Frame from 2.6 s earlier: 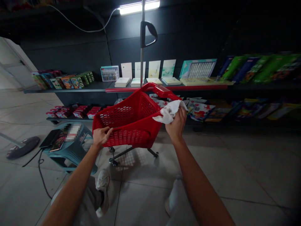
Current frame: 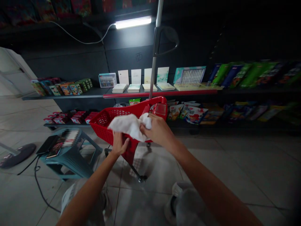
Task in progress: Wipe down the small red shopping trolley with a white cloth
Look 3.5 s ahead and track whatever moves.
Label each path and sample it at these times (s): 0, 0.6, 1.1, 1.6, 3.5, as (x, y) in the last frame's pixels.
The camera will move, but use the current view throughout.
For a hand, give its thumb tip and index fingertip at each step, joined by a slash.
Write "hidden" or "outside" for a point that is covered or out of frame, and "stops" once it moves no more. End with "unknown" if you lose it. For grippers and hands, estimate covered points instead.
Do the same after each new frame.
white cloth: (130, 126) (142, 115) (142, 109) hidden (137, 139)
right hand: (143, 123)/(142, 123) (142, 114)/(140, 112) (149, 102)/(145, 101) unknown

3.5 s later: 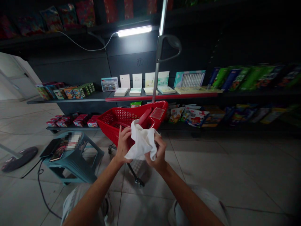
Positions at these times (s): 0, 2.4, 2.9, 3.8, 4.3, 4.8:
white cloth: (142, 142) hidden (134, 153) (147, 122) (145, 110) (154, 108)
left hand: (137, 147)/(132, 132) (132, 135)/(133, 136) (129, 136)/(131, 135) (132, 132)/(131, 129) (126, 126)/(125, 133) (107, 128)/(107, 137)

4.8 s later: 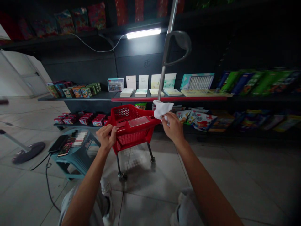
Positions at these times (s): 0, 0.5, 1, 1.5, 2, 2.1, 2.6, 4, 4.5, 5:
small red shopping trolley: (133, 127) (127, 128) (122, 128) (126, 130) (132, 132) (134, 132) (136, 129) (138, 130) (137, 130) (134, 130)
white cloth: (162, 109) (149, 116) (133, 127) (142, 116) (141, 121) (141, 122) (142, 122) (143, 123) (143, 123) (128, 121)
left hand: (115, 127)/(114, 135) (93, 123)/(99, 126) (126, 135)/(128, 129) (117, 134)/(120, 136) (97, 129)/(105, 127) (92, 129)/(97, 123) (66, 152)/(58, 149) (68, 154)/(65, 151) (71, 145)/(68, 141) (117, 132)/(115, 123)
right hand: (163, 119)/(160, 117) (152, 126)/(150, 128) (134, 137)/(134, 137) (146, 120)/(146, 120) (146, 126)/(145, 127) (146, 126)/(145, 127) (145, 126)/(145, 126) (146, 128)/(147, 128) (145, 128)/(146, 126) (135, 129)/(127, 120)

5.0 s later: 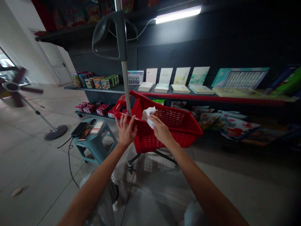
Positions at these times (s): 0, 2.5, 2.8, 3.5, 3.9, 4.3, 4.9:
white cloth: (149, 116) (179, 131) (181, 130) (159, 124) (145, 120) (167, 124) (187, 127)
right hand: (156, 126)/(148, 115) (184, 130)/(179, 126) (185, 129)/(181, 126) unknown

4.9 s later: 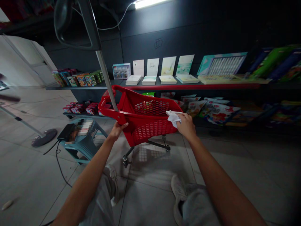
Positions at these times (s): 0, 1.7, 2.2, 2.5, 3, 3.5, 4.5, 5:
white cloth: (174, 117) (162, 122) (137, 123) (131, 136) (148, 126) (175, 122) (137, 133) (148, 132)
left hand: (128, 123)/(127, 120) (132, 128)/(130, 123) (130, 134)/(131, 126) (128, 132)/(130, 125) (134, 128)/(128, 124) (134, 130)/(129, 126) (126, 128)/(124, 124) (132, 130)/(126, 126)
right hand: (178, 121)/(175, 114) (156, 125)/(163, 120) (137, 131)/(139, 126) (137, 141)/(134, 139) (152, 129)/(153, 125) (172, 120)/(174, 120) (129, 136)/(130, 133) unknown

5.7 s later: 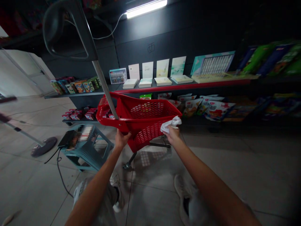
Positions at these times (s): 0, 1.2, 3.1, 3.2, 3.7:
white cloth: (170, 124) hidden (132, 134) (131, 132) (134, 121)
left hand: (130, 132)/(124, 127) (130, 133)/(127, 133) (128, 133)/(122, 132) stops

